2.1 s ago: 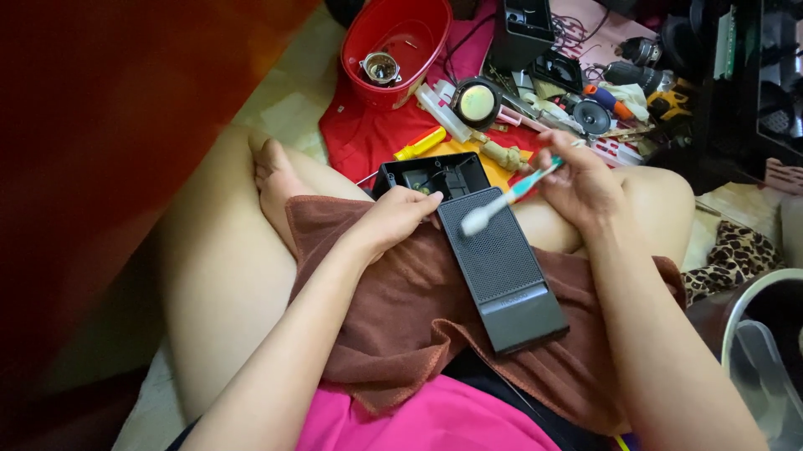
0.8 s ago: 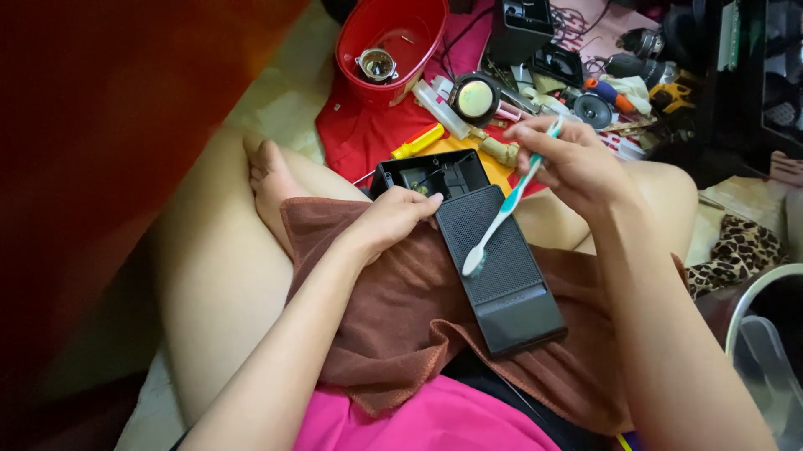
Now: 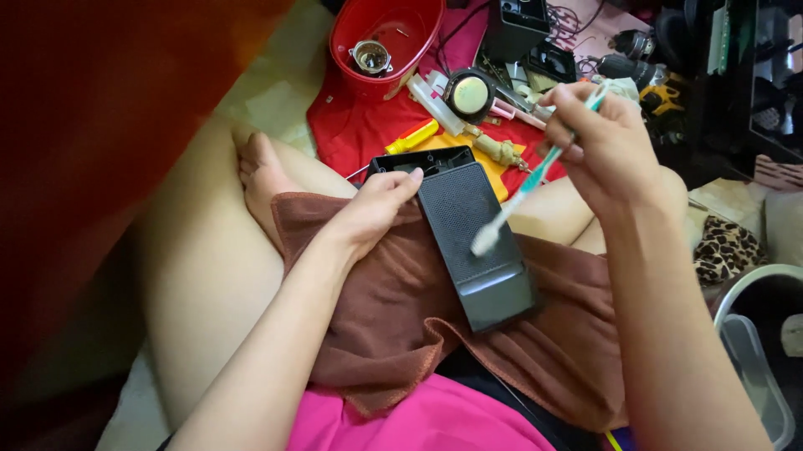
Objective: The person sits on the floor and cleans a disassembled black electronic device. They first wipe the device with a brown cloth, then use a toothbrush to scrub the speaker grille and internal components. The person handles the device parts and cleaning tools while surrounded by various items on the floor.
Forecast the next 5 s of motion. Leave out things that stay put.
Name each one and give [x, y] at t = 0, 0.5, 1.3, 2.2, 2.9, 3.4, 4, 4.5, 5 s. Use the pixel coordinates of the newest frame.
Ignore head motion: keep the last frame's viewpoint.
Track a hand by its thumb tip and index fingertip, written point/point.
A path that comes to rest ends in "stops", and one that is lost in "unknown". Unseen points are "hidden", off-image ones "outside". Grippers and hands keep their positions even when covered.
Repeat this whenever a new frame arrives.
white and teal toothbrush: [533, 179] [527, 186] [516, 187] [519, 188] [524, 197] [524, 198] [521, 183] [521, 191] [522, 202]
right hand: [562, 93]/[555, 99] [551, 123]/[539, 121] [545, 121]/[531, 127] [555, 117]/[538, 123] [549, 118]/[528, 129] [541, 119]/[521, 131] [559, 113]/[537, 123] [559, 118]/[537, 130] [547, 124]/[526, 135]

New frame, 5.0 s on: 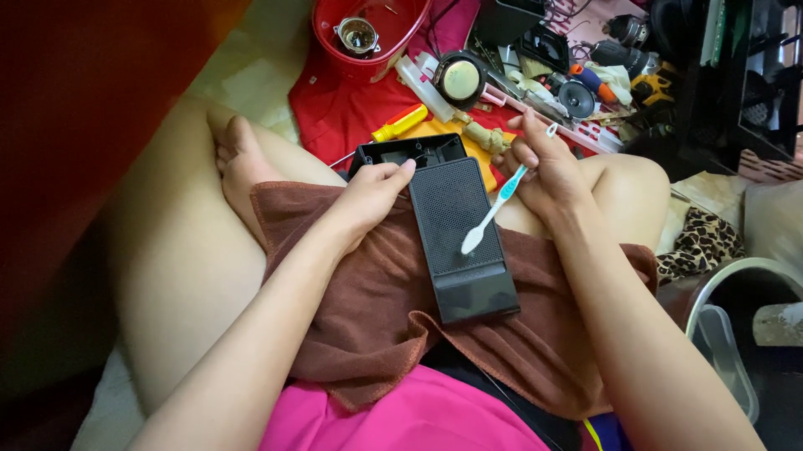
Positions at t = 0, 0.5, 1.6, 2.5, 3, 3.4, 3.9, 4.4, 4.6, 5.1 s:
white and teal toothbrush: [508, 190] [506, 183] [497, 204] [517, 212] [511, 187] [482, 198] [502, 171] [508, 164] [524, 162] [519, 182]
right hand: [535, 110]/[514, 121] [543, 105]/[519, 121] [498, 111]/[495, 127] [538, 129]/[527, 136] [558, 117]/[534, 114] [528, 132]/[512, 135] [561, 113]/[545, 115] [568, 103]/[548, 108] [597, 104]/[574, 111] [593, 135]/[570, 139]

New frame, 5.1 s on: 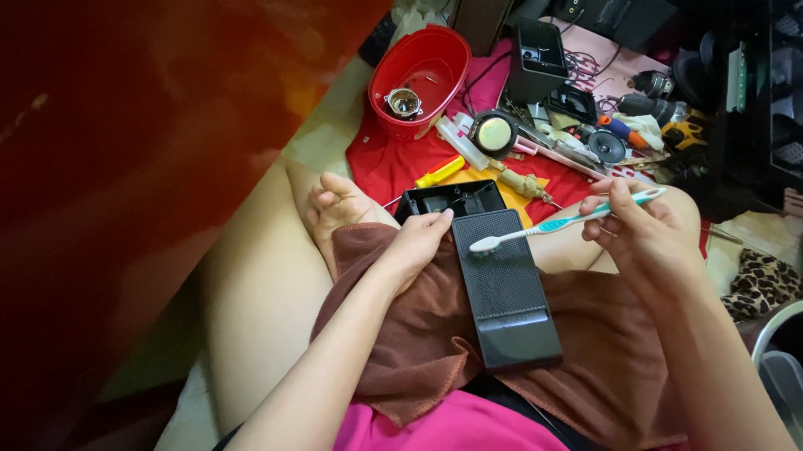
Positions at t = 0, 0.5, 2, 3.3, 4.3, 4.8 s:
white and teal toothbrush: [555, 224] [546, 218] [541, 230] [539, 236] [550, 233] [548, 229]
left hand: [445, 212]/[460, 234] [445, 212]/[459, 233] [443, 219]/[445, 247] stops
right hand: [622, 182]/[601, 185] [606, 186]/[593, 187] [582, 178]/[569, 184] [568, 193]/[564, 190] [583, 194]/[585, 185] [586, 197]/[595, 182]

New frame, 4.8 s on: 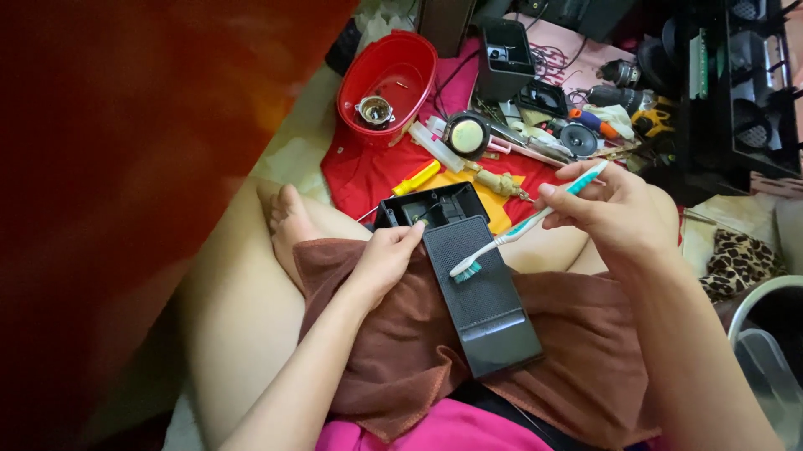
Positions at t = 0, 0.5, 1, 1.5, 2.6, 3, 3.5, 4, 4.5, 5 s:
white and teal toothbrush: [519, 228] [526, 219] [537, 208] [529, 208] [521, 219] [532, 215] [526, 218] [534, 223] [509, 243] [528, 214]
right hand: [553, 193]/[562, 177] [579, 171]/[573, 173] [592, 159]/[585, 159] [570, 169]/[570, 164] [557, 184]/[560, 166] [575, 166]/[579, 157] [566, 172]/[571, 162] [564, 176]/[571, 158] [520, 197]/[524, 182] [562, 168]/[568, 155]

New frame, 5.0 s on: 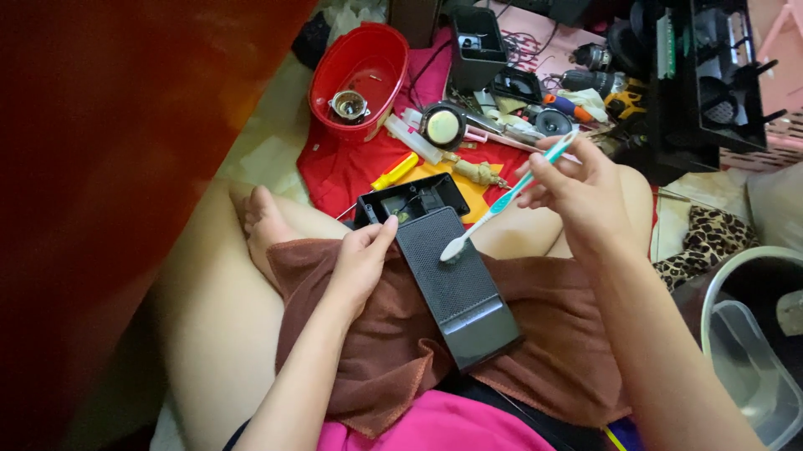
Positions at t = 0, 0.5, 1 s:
left hand: [399, 215]/[401, 251] [396, 214]/[403, 240] [400, 210]/[412, 227]

